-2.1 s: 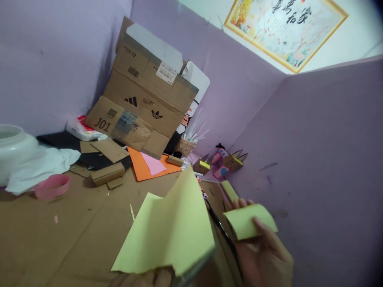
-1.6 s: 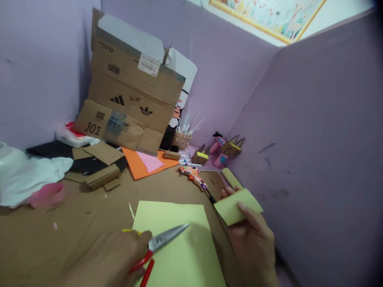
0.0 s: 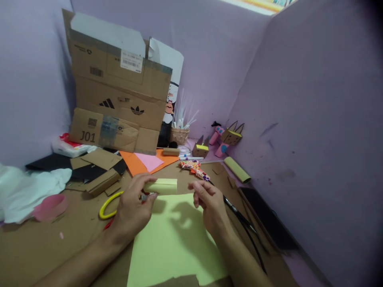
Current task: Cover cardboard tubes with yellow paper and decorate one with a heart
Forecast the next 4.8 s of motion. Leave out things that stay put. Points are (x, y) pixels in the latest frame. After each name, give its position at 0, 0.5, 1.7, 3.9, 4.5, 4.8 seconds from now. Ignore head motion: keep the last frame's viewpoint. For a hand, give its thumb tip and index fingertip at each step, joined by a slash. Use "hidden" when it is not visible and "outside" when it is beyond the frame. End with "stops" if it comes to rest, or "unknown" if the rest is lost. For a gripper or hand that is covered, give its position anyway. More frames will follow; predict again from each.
red and yellow handled scissors: (113, 207) (113, 207) (113, 207) hidden (150, 209) (150, 208)
short tube with yellow paper wrap: (162, 187) (176, 191) (174, 194) (185, 201) stops
left hand: (155, 192)/(156, 182) (163, 200)/(167, 186) (171, 197)/(168, 204) unknown
right hand: (190, 184)/(187, 184) (184, 187)/(181, 196) (179, 192)/(176, 195) (180, 213)/(177, 206) (178, 216)/(169, 206) (180, 216)/(168, 206)

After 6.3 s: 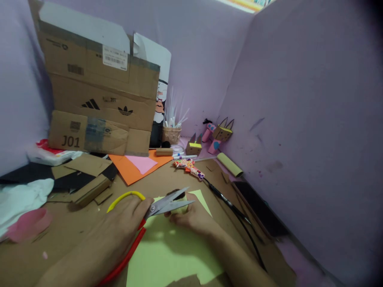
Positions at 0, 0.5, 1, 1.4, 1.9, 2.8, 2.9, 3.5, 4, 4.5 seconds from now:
red and yellow handled scissors: (145, 214) (144, 215) (135, 209) (129, 205) (125, 203) (122, 196) stops
short tube with yellow paper wrap: (178, 203) (177, 205) (181, 199) (180, 188) (167, 169) stops
brown cardboard tube: (91, 191) (91, 191) (91, 191) (91, 191) (91, 191) (97, 184) (97, 182) (177, 232) (204, 253) (206, 254)
right hand: (174, 221)/(168, 213) (174, 222)/(167, 218) (174, 205)/(172, 191) (176, 195)/(174, 182) (158, 175)/(165, 163) (214, 229)/(209, 216) (223, 241)/(218, 226) (212, 261)/(205, 236) (233, 275)/(228, 266) (220, 274)/(221, 269)

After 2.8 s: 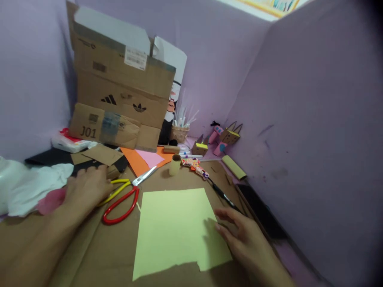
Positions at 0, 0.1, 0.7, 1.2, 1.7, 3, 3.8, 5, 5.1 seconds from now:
brown cardboard tube: (111, 172) (111, 171) (182, 223) (205, 245) (208, 246) (205, 249) (199, 250) stops
left hand: (107, 178)/(105, 174) (109, 175)/(104, 171) (183, 230)/(186, 213) (201, 252)/(207, 240) (199, 257)/(218, 245) (184, 268)/(191, 266) (188, 261)/(182, 263) (193, 252)/(188, 265) (192, 255)/(188, 263)
right hand: (216, 225)/(212, 214) (224, 238)/(219, 223) (213, 254)/(207, 231) (232, 268)/(228, 259) (220, 266)/(220, 261) (216, 264)/(226, 272) (217, 273)/(221, 264) (220, 268)/(220, 260) (219, 269)/(220, 259)

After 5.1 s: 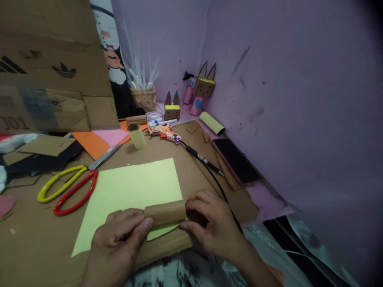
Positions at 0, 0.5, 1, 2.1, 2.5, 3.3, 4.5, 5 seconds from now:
large yellow paper sheet: (132, 198) (132, 198) (132, 198) (132, 201) (132, 200) (131, 204) (129, 202) (134, 207)
brown cardboard tube: (165, 212) (163, 213) (167, 216) (169, 212) (168, 214) (166, 216) (164, 224) (136, 210)
left hand: (151, 221)/(151, 228) (151, 227)/(150, 231) (154, 232)/(154, 242) (151, 223)/(146, 236) (149, 225)/(144, 237) (149, 228)/(141, 248) (143, 235)/(135, 252) (117, 224)/(111, 247)
right hand: (183, 224)/(184, 216) (185, 224)/(184, 214) (183, 220)/(185, 221) (184, 216)/(191, 228) (186, 215)/(189, 227) (174, 173)/(167, 166) (177, 172)/(173, 170) (159, 177)/(161, 173)

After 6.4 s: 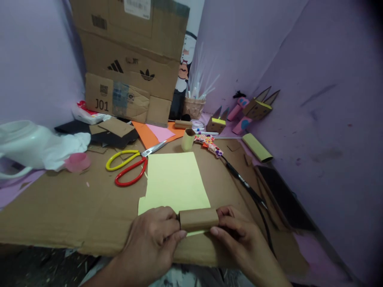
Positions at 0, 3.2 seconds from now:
left hand: (179, 230)/(175, 246) (166, 236)/(171, 248)
right hand: (212, 227)/(214, 238) (221, 229)/(224, 236)

